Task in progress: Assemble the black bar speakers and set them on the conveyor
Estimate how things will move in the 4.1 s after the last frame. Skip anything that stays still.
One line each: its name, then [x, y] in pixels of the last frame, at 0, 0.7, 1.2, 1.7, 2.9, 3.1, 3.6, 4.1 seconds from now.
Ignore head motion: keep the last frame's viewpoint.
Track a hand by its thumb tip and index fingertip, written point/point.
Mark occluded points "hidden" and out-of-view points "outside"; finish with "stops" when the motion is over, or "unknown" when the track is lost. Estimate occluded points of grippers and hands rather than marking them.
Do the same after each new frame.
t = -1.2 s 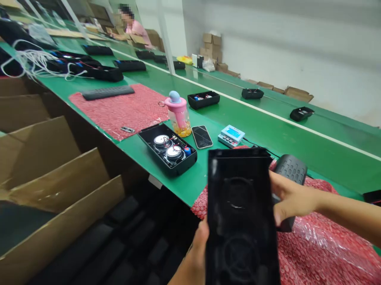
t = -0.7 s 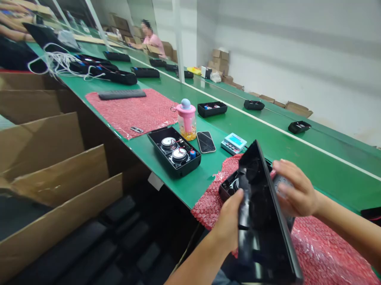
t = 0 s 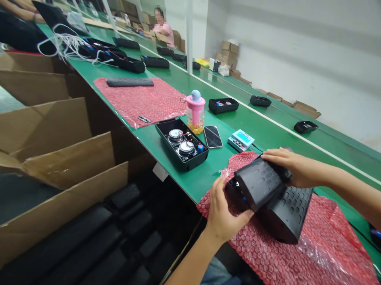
black patterned speaker cover: [261, 181] [252, 186] [251, 185] [250, 184] [250, 169] [247, 166] [259, 175] [259, 174]
black speaker base with drivers: [238, 196] [240, 197] [245, 194] [248, 188] [273, 176] [268, 172] [282, 181] [280, 183]
closed black bar speaker: [291, 210] [291, 210] [291, 210] [291, 210] [290, 197] [285, 193] [290, 198] [292, 198]
left hand: [249, 207]/[228, 178] [256, 211]/[231, 177] [252, 210]/[229, 178] [251, 212]/[228, 178] [260, 175]/[256, 154] [258, 169]/[251, 152] [265, 186]/[266, 157] [265, 185]/[266, 157]
right hand: [287, 176]/[262, 156] [276, 175]/[248, 164] [275, 176]/[247, 165] [269, 181]/[248, 155] [298, 205]/[296, 180] [291, 199]/[287, 174] [300, 205]/[293, 181] [300, 202]/[293, 181]

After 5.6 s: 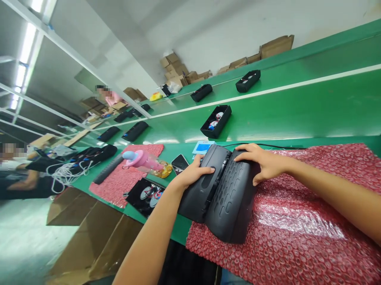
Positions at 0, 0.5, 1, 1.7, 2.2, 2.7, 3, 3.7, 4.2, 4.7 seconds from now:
left hand: [215, 168]/[208, 159] [215, 168]/[208, 158] [213, 180]/[209, 158] [210, 182]/[208, 157] [208, 183]/[206, 157] stops
right hand: [254, 183]/[235, 162] [253, 195]/[227, 181] [254, 198]/[229, 182] [253, 202]/[229, 183] [253, 201]/[229, 184] [252, 198]/[228, 184] [252, 199]/[229, 185] stops

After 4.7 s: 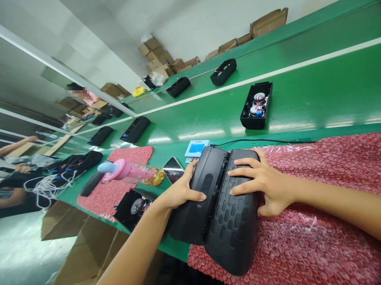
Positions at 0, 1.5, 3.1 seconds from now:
black patterned speaker cover: [188, 206] [189, 203] [202, 178]
black speaker base with drivers: [205, 194] [206, 194] [214, 179]
closed black bar speaker: [236, 211] [237, 211] [353, 79]
right hand: [260, 214]/[232, 196] [260, 198]/[220, 192] [332, 73]/[340, 72]

